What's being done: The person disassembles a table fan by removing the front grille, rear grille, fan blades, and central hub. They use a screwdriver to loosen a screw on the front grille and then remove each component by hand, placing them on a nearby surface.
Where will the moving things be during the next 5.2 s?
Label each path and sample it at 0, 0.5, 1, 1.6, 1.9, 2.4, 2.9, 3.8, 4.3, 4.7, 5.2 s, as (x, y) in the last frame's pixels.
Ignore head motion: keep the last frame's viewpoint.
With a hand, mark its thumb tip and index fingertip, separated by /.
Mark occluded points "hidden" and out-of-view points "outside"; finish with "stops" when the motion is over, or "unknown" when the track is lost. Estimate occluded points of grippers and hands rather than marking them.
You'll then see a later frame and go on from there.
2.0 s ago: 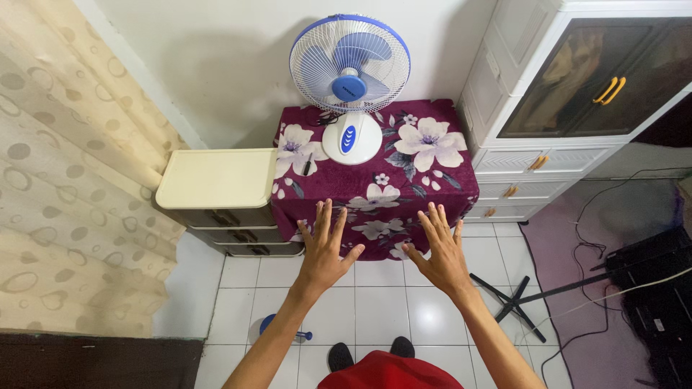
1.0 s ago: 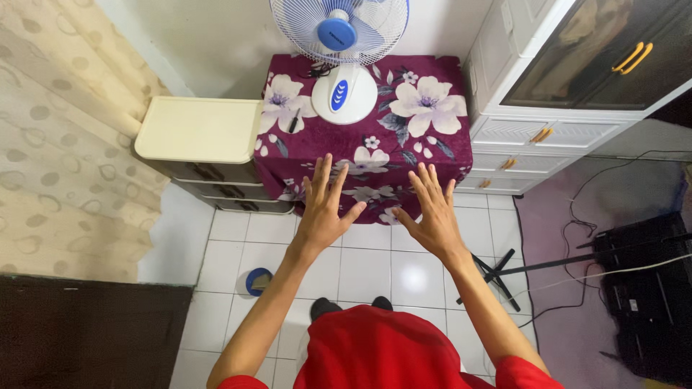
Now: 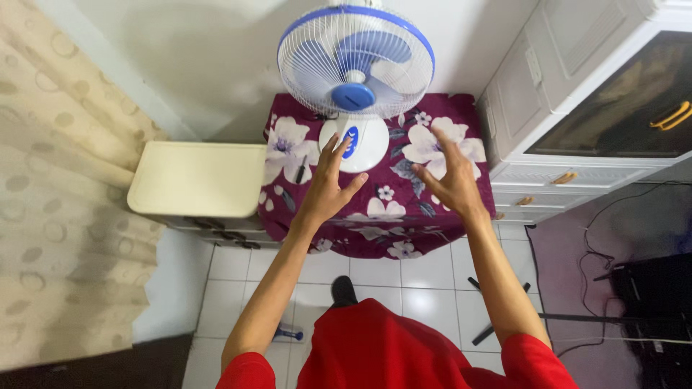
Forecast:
white and blue table fan: (355, 84) (355, 84) (348, 61) (334, 51) (326, 50) (321, 55) (324, 55) (339, 73) (333, 86) (327, 80) (328, 80)
left hand: (365, 178)/(346, 138) (358, 111)/(332, 73) (369, 83)/(327, 49) (345, 43)/(294, 11) (346, 40)/(295, 11) (339, 51)/(284, 8) (308, 41)/outside (293, 50)/(270, 21) (365, 87)/(357, 87) (360, 92)/(357, 95) (358, 87)/(361, 98)
right hand: (412, 169)/(434, 127) (395, 83)/(437, 24) (385, 71)/(405, 26) (356, 70)/(373, 31) (346, 75)/(359, 39) (364, 38)/(383, 17) (361, 22)/(378, 3) (378, 90)/(395, 59) (368, 108)/(372, 90) (371, 57)/(387, 18) (367, 57)/(383, 16)

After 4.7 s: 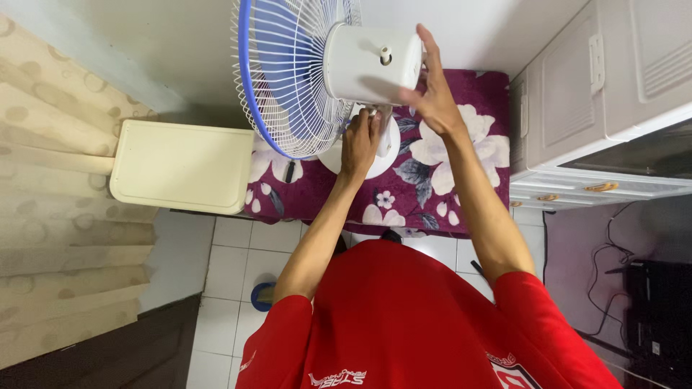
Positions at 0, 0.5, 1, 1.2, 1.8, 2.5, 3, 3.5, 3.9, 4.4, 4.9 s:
left hand: (377, 117)/(371, 116) (374, 112)/(376, 122) (366, 110)/(383, 129) (383, 126)/(367, 109) (379, 115)/(371, 113) (372, 110)/(373, 121) (376, 123)/(366, 107) (374, 114)/(377, 128) (363, 108)/(379, 124) (380, 118)/(369, 117) (382, 128)/(366, 113)
right hand: (398, 95)/(427, 32) (392, 93)/(423, 31) (396, 95)/(427, 32) (405, 98)/(433, 40) (379, 127)/(386, 109) (397, 116)/(415, 66) (389, 106)/(413, 41) (391, 106)/(414, 40) (392, 104)/(413, 36) stops

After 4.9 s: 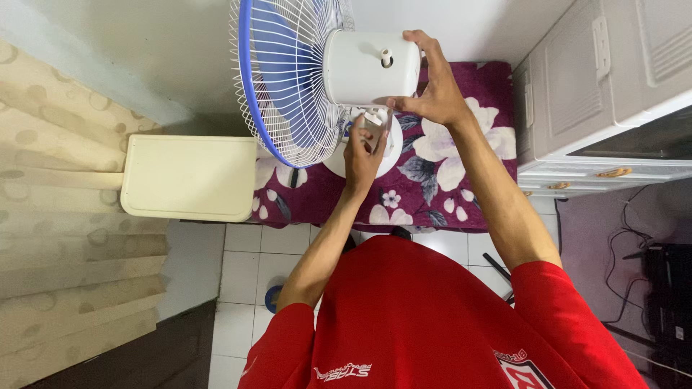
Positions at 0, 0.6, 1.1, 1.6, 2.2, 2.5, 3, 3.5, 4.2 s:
left hand: (382, 131)/(365, 117) (367, 111)/(376, 125) (378, 124)/(368, 115) (373, 118)/(369, 120) (380, 117)/(374, 127) (376, 123)/(368, 120) (381, 121)/(372, 125) (384, 131)/(372, 119) (324, 147)/(256, 120)
right hand: (391, 106)/(408, 34) (392, 106)/(407, 35) (391, 107)/(410, 35) (393, 106)/(411, 34) (393, 107)/(415, 37) (393, 108)/(415, 38) (394, 108)/(414, 39) (394, 109)/(415, 37) (397, 105)/(424, 38)

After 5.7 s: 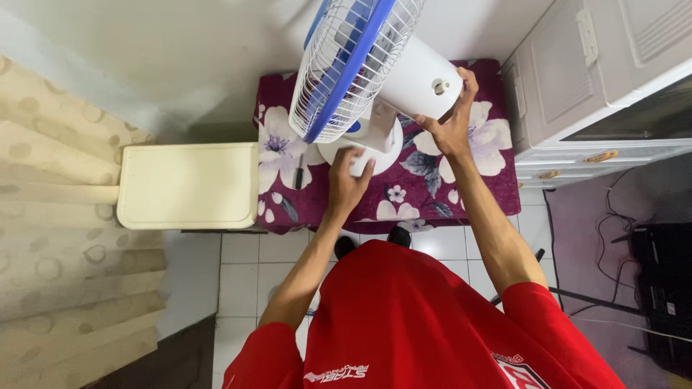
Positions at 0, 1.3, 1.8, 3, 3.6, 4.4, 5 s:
white and blue table fan: (370, 76) (359, 73) (359, 75) (372, 49) (366, 48) (374, 61) (371, 64)
left hand: (373, 162)/(363, 152) (377, 125)/(372, 114) (379, 124)/(372, 115) (359, 95)/(298, 58) (355, 101)/(302, 68) (366, 111)/(320, 79) (368, 103)/(302, 66)
right hand: (414, 117)/(461, 69) (404, 117)/(447, 65) (404, 117)/(447, 64) (434, 55)/outside (419, 75)/(463, 38) (378, 109)/(392, 88) (380, 109)/(387, 83)

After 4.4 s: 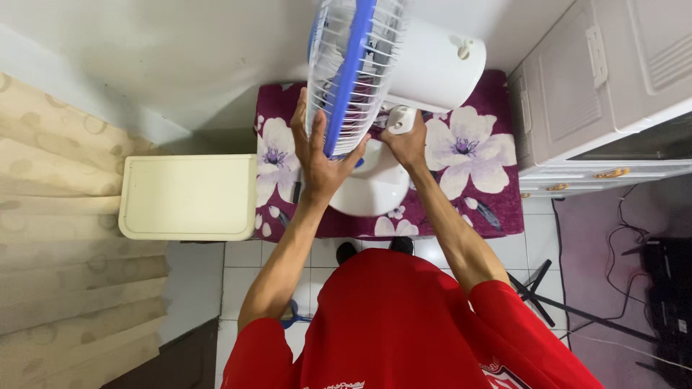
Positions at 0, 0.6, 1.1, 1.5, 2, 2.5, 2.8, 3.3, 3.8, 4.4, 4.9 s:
white and blue table fan: (378, 89) (375, 91) (387, 89) (386, 89) (385, 86) (385, 83) (387, 84) (391, 84) (392, 85) stops
left hand: (369, 140)/(321, 115) (370, 134)/(303, 103) (379, 135)/(323, 97) (382, 127)/(327, 88) (382, 127)/(327, 86) (381, 125)/(325, 86) (381, 129)/(325, 87) (384, 136)/(330, 93) (386, 135)/(333, 97) stops
right hand: (382, 131)/(396, 110) (384, 131)/(391, 105) (386, 136)/(398, 102) (404, 131)/(414, 107) (391, 114)/(403, 125) (394, 101)/(405, 117) (396, 109)/(414, 120) (410, 110)/(394, 136) (396, 112)/(412, 123) (397, 120)/(416, 126) (401, 119)/(417, 130)

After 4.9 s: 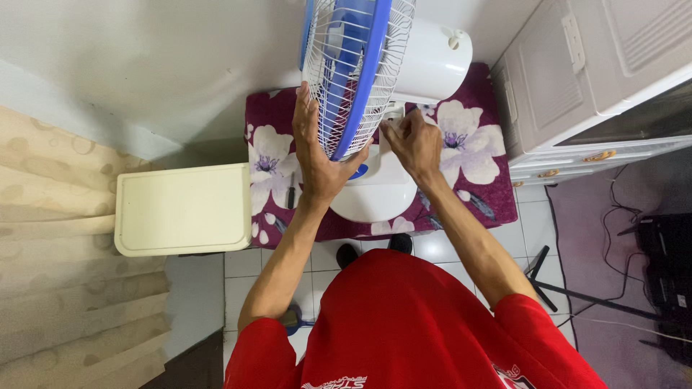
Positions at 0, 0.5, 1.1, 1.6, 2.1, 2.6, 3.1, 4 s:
left hand: (372, 140)/(314, 106) (374, 141)/(317, 108) (372, 138)/(316, 102) (380, 143)/(329, 108) (377, 149)/(329, 117) (383, 147)/(332, 111) (389, 141)/(340, 104) (386, 144)/(337, 120)
right hand: (385, 121)/(402, 131) (385, 115)/(399, 119) (395, 114)/(407, 128) (390, 121)/(403, 129) (405, 118)/(383, 113) (390, 129)/(415, 121) (396, 124)/(405, 121) (387, 119)/(394, 129)

